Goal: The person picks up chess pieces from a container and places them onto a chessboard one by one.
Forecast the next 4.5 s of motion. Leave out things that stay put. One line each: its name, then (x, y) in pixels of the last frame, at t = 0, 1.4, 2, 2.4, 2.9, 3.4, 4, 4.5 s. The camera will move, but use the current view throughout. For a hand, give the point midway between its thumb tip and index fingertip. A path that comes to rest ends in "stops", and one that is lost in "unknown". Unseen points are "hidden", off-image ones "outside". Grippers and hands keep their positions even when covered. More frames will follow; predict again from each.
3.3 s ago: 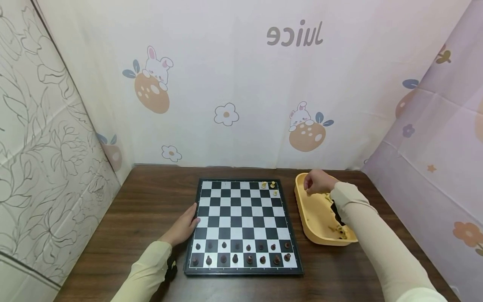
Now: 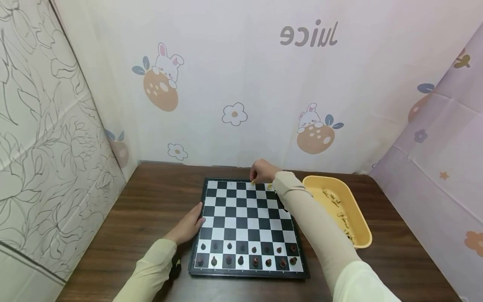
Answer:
cream chess knight: (253, 183) (228, 182) (224, 183) stops
right hand: (260, 182) (234, 183) (229, 184) (229, 183) (237, 178) (258, 170) (283, 168) (312, 170)

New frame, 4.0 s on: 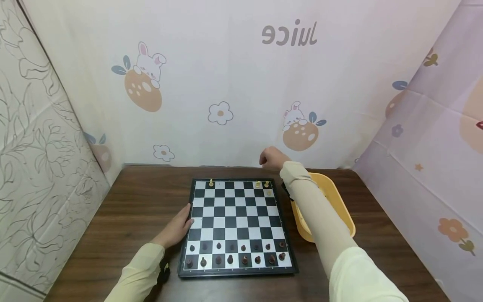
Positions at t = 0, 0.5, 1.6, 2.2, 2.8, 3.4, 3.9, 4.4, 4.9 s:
cream chess bishop: hidden hidden (313, 189) (313, 189) (311, 190) (312, 188) (314, 184) (313, 176) (303, 170)
right hand: (270, 166) (298, 167) (327, 185) (324, 190) (321, 191) (321, 189) (325, 186) (323, 175) (313, 169)

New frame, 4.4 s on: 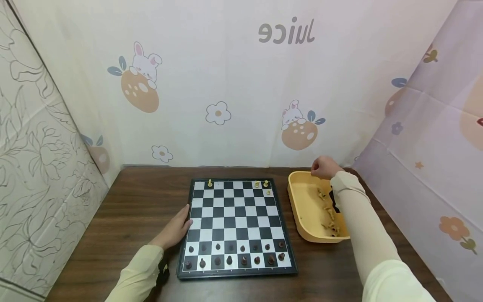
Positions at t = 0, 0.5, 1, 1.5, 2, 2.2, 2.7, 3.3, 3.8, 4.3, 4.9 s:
cream chess bishop: (312, 175) (301, 169) (289, 170) (277, 170) (264, 172) (257, 175) (249, 178) (248, 182) stops
right hand: (322, 175) (311, 168) (298, 168) (285, 167) (271, 171) (264, 173) (255, 177) (254, 181) (255, 183) (254, 183) (264, 174)

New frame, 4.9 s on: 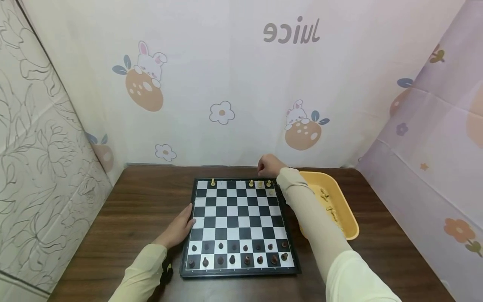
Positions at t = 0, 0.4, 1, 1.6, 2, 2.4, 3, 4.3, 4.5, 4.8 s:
right hand: (267, 174) (280, 171) (294, 170) (310, 173) (320, 178) (328, 183) (337, 194) unknown

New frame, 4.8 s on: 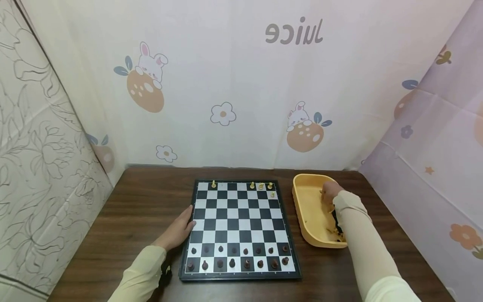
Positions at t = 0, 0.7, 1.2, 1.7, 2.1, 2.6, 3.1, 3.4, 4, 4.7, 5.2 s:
cream chess bishop: hidden hidden (322, 191) (318, 183) (314, 177) (297, 172) (284, 170) (277, 170) (263, 171) (249, 174) (241, 176)
right hand: (334, 202) (338, 195) (334, 191) (330, 184) (324, 176) (307, 171) (293, 169) (288, 169) (272, 169) (256, 173) (249, 175)

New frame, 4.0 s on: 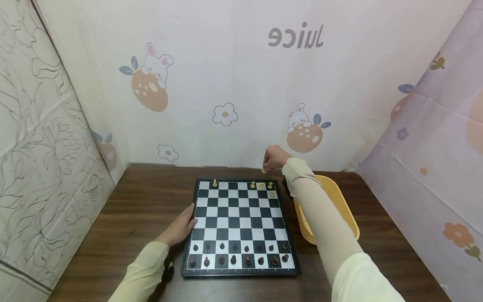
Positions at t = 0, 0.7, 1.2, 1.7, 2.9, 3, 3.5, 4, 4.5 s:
cream chess bishop: (264, 170) (250, 174) (242, 176) (237, 178) (224, 183) stops
right hand: (273, 169) (258, 172) (250, 174) (244, 177) (230, 183) (229, 183) (233, 179) (251, 171) (279, 168)

